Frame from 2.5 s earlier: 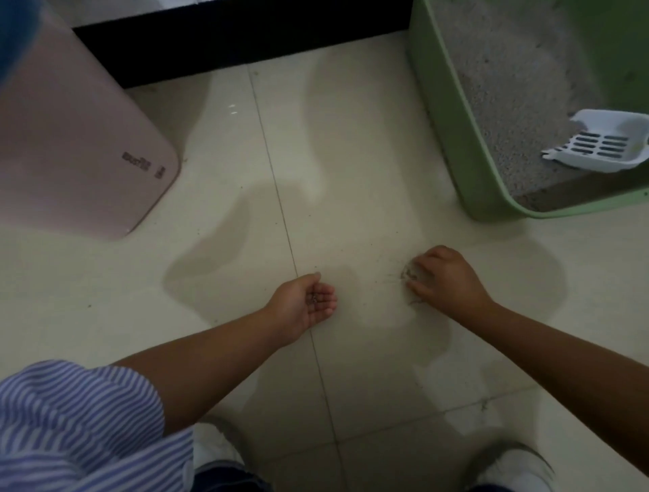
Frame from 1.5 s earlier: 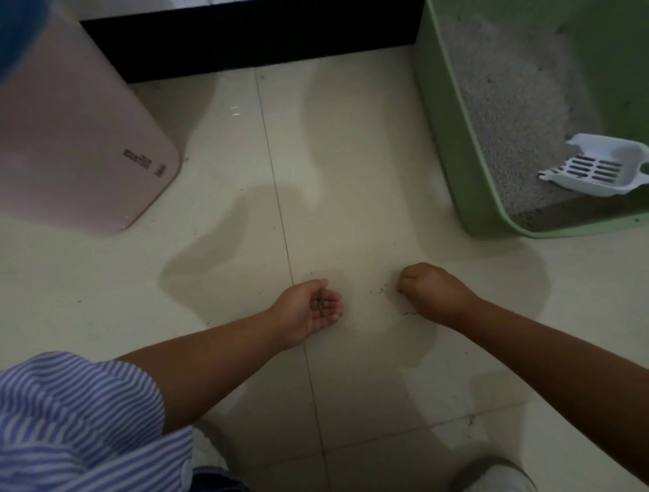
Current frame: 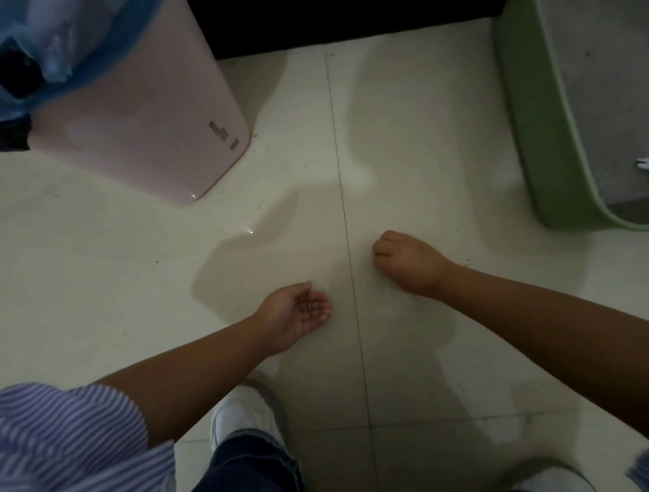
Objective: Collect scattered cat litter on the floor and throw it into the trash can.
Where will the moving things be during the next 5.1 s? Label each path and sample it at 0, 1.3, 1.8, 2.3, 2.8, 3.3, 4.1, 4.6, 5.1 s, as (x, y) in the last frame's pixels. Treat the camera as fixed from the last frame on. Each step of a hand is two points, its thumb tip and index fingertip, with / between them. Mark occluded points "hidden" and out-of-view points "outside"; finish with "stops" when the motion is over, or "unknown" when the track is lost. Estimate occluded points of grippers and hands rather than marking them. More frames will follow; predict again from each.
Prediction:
handful of gray cat litter granules: (305, 308) (389, 290) (392, 288) (376, 302) (379, 300) (380, 301) (382, 294) (378, 301) (372, 294)
left hand: (312, 284)/(328, 300) (397, 268)/(412, 287) (390, 260)/(417, 283) (380, 280)/(399, 298) (385, 279)/(404, 297) (388, 280)/(406, 299) (385, 268)/(408, 292) (386, 278)/(402, 300) (379, 273)/(396, 291)
right hand: (386, 261)/(392, 269) (475, 316)/(468, 294) (429, 279)/(427, 279) (450, 276)/(457, 286) (487, 290)/(488, 286) (468, 278)/(470, 270) (457, 271)/(454, 275) (472, 287)/(473, 278) (455, 275)/(465, 285)

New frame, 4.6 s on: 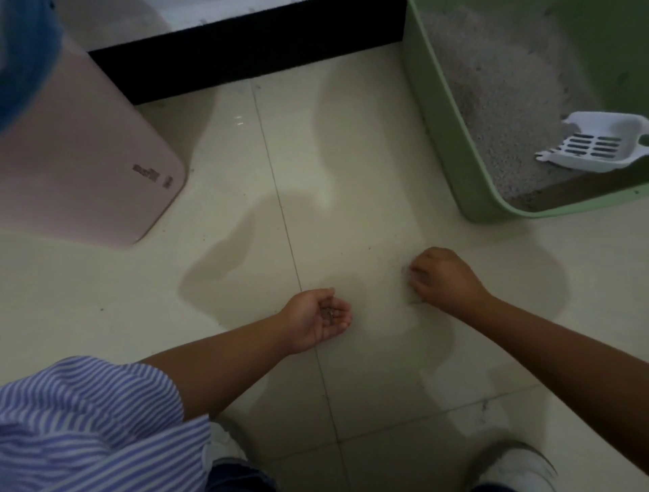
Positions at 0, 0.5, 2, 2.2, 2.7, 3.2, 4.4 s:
handful of gray cat litter granules: (328, 314) (321, 309) (332, 308) (331, 305) (341, 297) (328, 307) (341, 304)
left hand: (334, 291)/(348, 310) (327, 287)/(343, 303) (341, 286)/(355, 303) (340, 283)/(354, 300) (346, 273)/(365, 291) (336, 286)/(352, 301) (346, 285)/(360, 298)
right hand: (417, 287)/(417, 278) (398, 279)/(410, 286) (442, 299)/(433, 297) (438, 320)/(430, 299) (396, 287)/(392, 288) (420, 286)/(428, 295) (382, 283)/(380, 285)

